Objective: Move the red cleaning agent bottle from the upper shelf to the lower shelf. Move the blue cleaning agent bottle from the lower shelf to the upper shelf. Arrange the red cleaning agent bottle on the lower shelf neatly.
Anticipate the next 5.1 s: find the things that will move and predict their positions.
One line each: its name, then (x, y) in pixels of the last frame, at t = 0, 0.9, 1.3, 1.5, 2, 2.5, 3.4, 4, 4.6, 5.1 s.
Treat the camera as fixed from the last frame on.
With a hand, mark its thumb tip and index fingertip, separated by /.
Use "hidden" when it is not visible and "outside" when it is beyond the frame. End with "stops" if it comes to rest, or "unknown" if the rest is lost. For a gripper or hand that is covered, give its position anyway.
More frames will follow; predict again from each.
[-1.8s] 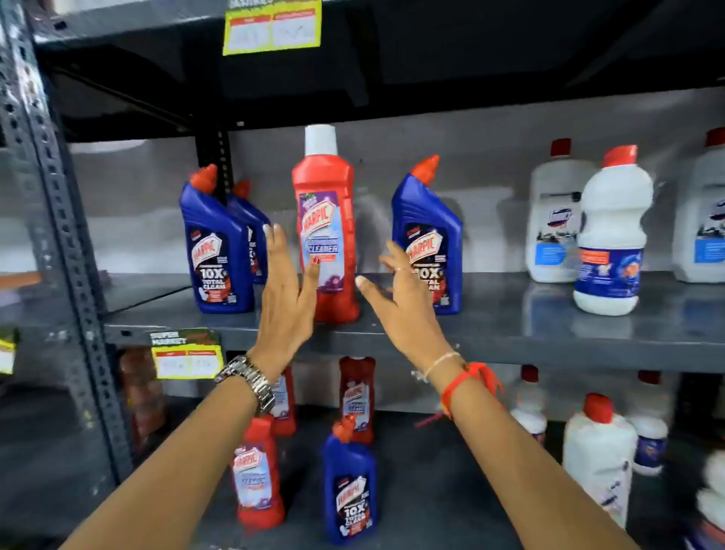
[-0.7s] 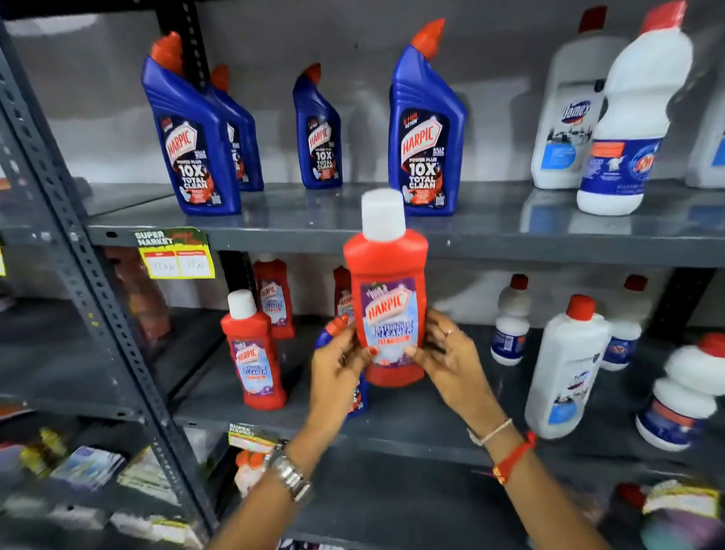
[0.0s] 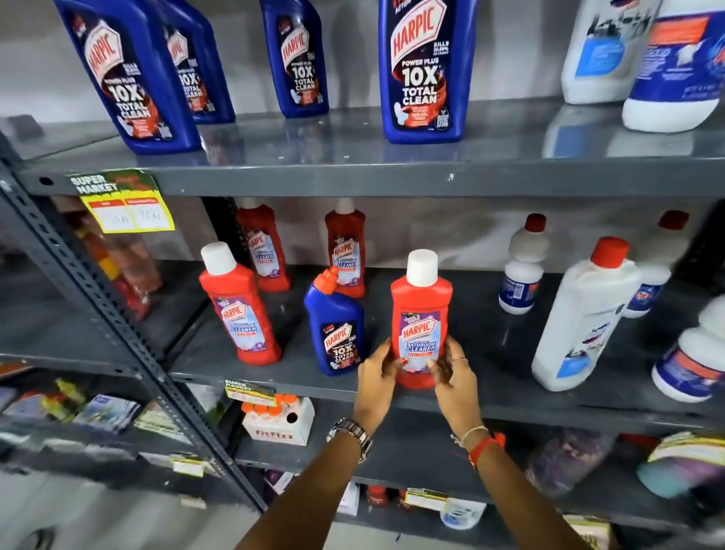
red Harpic bathroom cleaner bottle: (420, 323) (382, 335) (382, 335) (382, 335) (382, 335) (382, 335) (382, 335) (382, 320) (338, 312) (338, 312)
blue Harpic toilet cleaner bottle: (335, 324) (316, 312) (205, 182) (153, 23) (250, 36) (249, 32) (270, 43) stops
left hand: (402, 359)/(399, 337) (303, 342)/(299, 319) (202, 235)/(197, 205) (144, 100)/(147, 61) (223, 64)/(237, 60) (271, 138)/(206, 16) (306, 300)/(310, 279) (377, 350)/(373, 331) (322, 350)/(312, 332) (535, 356)/(514, 328)
right hand: (425, 361)/(439, 335) (325, 356)/(337, 314) (240, 260)/(265, 185) (197, 130)/(231, 35) (249, 95)/(280, 47) (268, 127)/(294, 51) (420, 289)/(431, 259) (389, 348)/(398, 338) (369, 347)/(393, 331) (600, 363)/(607, 353)

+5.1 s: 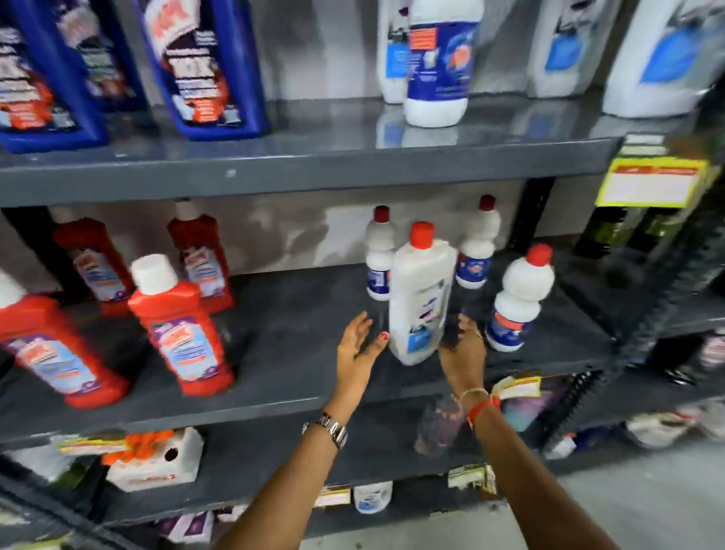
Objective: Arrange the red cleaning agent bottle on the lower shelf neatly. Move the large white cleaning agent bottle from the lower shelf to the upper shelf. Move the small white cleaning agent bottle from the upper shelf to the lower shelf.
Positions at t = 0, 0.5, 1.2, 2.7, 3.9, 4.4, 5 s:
large white Domex bottle: (420, 296) (423, 301) (436, 82) outside stops
small white Rin bottle: (442, 32) (442, 32) (442, 32) (447, 0) (430, 290) (410, 311) (415, 312)
left hand: (384, 338)/(368, 314) (421, 331)/(408, 313) (455, 167)/(400, 124) outside (449, 316)/(433, 286) (422, 328)/(407, 306) (380, 232)/(343, 187)
right hand: (438, 333)/(447, 323) (448, 324)/(443, 303) (481, 177)/(502, 127) (441, 103)/(448, 67) (421, 352)/(432, 311) (400, 360)/(415, 330) (424, 232)/(444, 188)

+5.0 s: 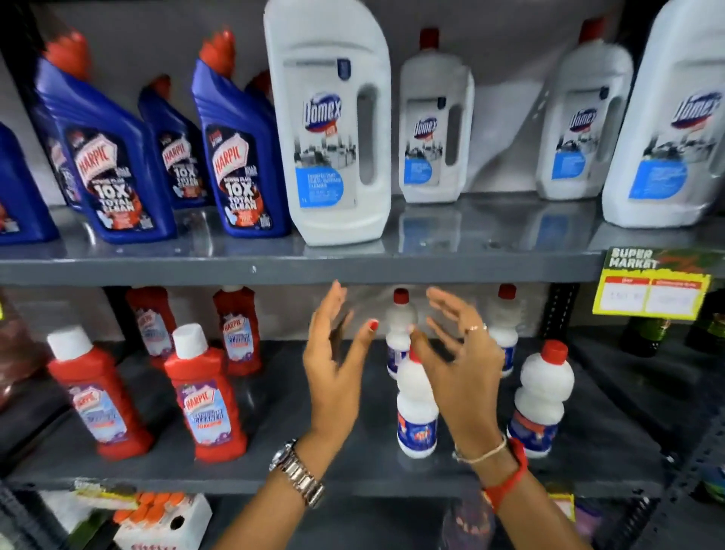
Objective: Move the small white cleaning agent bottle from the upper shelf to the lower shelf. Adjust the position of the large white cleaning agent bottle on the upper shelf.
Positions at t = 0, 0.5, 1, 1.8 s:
large white Domex bottle: (331, 117) (333, 127) (377, 125) (467, 116)
left hand: (369, 325)/(339, 284) (304, 172)/(281, 158) (357, 169)/(352, 161) (435, 160)/(395, 133)
right hand: (409, 327)/(426, 290) (346, 191)/(375, 169) (397, 196)/(413, 164) (480, 185)/(517, 146)

